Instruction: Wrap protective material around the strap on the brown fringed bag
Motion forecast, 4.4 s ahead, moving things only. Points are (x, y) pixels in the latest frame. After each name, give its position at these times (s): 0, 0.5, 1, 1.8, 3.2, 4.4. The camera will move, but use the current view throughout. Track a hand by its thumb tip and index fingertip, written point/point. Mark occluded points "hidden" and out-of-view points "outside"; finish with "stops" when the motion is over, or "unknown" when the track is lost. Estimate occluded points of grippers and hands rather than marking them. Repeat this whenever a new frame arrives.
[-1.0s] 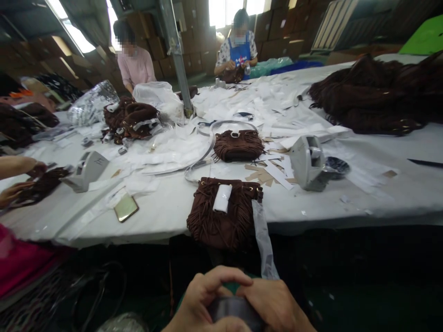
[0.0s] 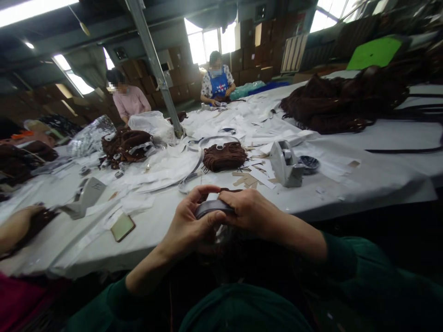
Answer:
coiled strap in protective sleeve: (215, 214) (220, 228) (212, 228) (221, 178) (209, 165) (203, 173)
left hand: (227, 210)/(218, 189) (219, 204)/(225, 195) (223, 210)/(222, 196) (219, 152)/(226, 161) (207, 149)/(210, 153) (199, 161)/(200, 165)
right hand: (213, 213)/(221, 207) (220, 225)/(231, 224) (210, 231)/(220, 222) (224, 179)/(226, 178) (206, 174)/(208, 167) (213, 161)/(213, 165)

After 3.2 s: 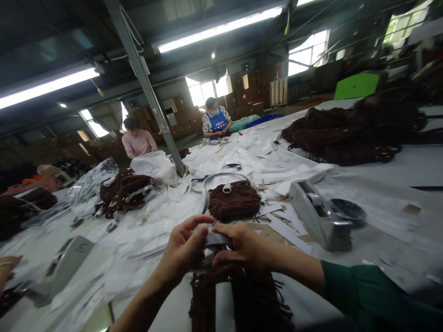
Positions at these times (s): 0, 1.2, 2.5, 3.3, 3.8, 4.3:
coiled strap in protective sleeve: (215, 247) (205, 256) (212, 263) (210, 286) (214, 304) (214, 297)
left hand: (210, 226)/(215, 223) (199, 237)/(201, 237) (214, 263)/(208, 276) (217, 310)/(221, 311) (227, 331)/outside (227, 317)/(228, 313)
right hand: (211, 263)/(213, 244) (219, 238)/(219, 234) (220, 268)/(223, 262) (240, 286)/(251, 254) (240, 293)/(252, 258) (241, 287)/(252, 257)

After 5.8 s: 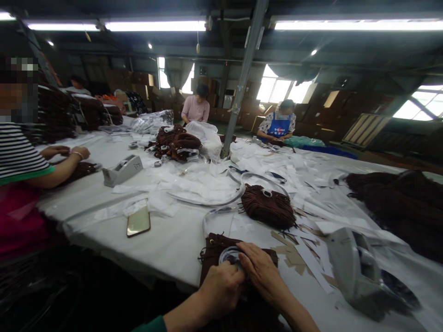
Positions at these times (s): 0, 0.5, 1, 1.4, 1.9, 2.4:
coiled strap in protective sleeve: (233, 260) (232, 259) (255, 273) (246, 274) (243, 266) (243, 266)
left hand: (241, 286)/(243, 279) (239, 281)/(241, 281) (263, 287)/(257, 296) (251, 295)/(256, 286) (246, 287)/(249, 278) (246, 287)/(250, 278)
right hand: (242, 252)/(235, 245) (243, 254)/(238, 248) (274, 263)/(266, 276) (297, 254)/(291, 252) (283, 238)/(284, 242) (287, 237)/(284, 243)

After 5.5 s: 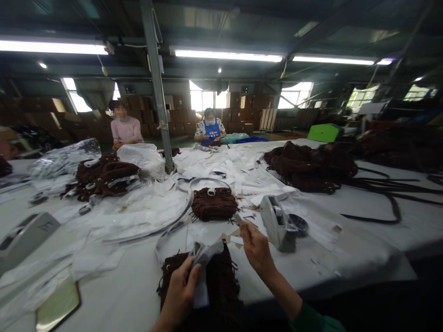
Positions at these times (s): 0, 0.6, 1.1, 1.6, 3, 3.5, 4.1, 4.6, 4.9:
coiled strap in protective sleeve: (201, 256) (227, 268) (224, 270) (222, 271) (196, 284) (205, 280) (207, 289) (200, 292) (211, 278)
small white cardboard strip: (239, 220) hidden hidden (226, 298) hidden (211, 281) (208, 283) stops
left hand: (200, 265)/(202, 265) (225, 277)/(222, 274) unknown
right hand: (240, 226)/(236, 227) (237, 269)/(230, 274) unknown

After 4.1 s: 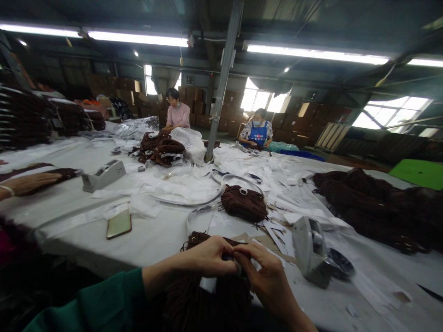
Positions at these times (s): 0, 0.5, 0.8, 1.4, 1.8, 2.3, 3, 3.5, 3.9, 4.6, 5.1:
coiled strap in protective sleeve: (234, 266) (228, 265) (238, 260) (238, 257) (240, 256) (239, 254) (244, 249) (239, 248) (236, 252) (239, 250) (247, 250)
small white cardboard strip: (235, 262) (234, 261) (234, 262) (228, 255) (230, 254) (230, 254) (244, 258) (244, 261) (237, 265) (243, 259) (241, 253)
left hand: (235, 268)/(232, 272) (231, 255)/(237, 260) (233, 259)/(235, 264) (230, 253)/(231, 261) (232, 252)/(234, 261) (235, 252)/(235, 260) (246, 257)/(249, 262) (242, 267)/(248, 265) (235, 269)/(243, 261) (240, 261)/(247, 255) (246, 241)/(240, 250)
right hand: (240, 253)/(235, 250) (244, 256)/(232, 253) (257, 261)/(249, 257) (324, 249)/(326, 259) unknown

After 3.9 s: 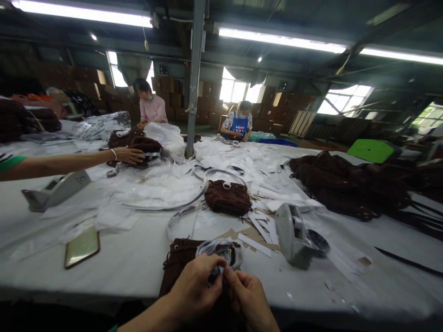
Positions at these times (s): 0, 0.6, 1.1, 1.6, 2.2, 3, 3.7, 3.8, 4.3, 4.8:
coiled strap in protective sleeve: (220, 255) (222, 253) (231, 254) (232, 254) (234, 258) (242, 270) hidden hidden hidden (260, 261)
loose strap in protective sleeve: (176, 217) (176, 217) (176, 217) (176, 217) (176, 217) (176, 217) (181, 214) (182, 213) (192, 190) (224, 205)
small white cardboard strip: (221, 269) (227, 263) (224, 260) (234, 264) (235, 271) (255, 276) hidden hidden hidden hidden
left hand: (220, 275)/(227, 264) (223, 267)/(230, 258) (228, 246)/(223, 255) (238, 262)/(233, 264) (236, 279)/(240, 269) (204, 255)/(206, 243) (181, 224)/(174, 220) (183, 223)/(177, 221) (196, 189)/(193, 195) (210, 200)/(209, 210)
right hand: (227, 263)/(230, 286) (232, 265)/(239, 259) (228, 264)/(242, 258) (243, 259)/(243, 251) (239, 259)/(245, 255) (251, 254)/(253, 241) unknown

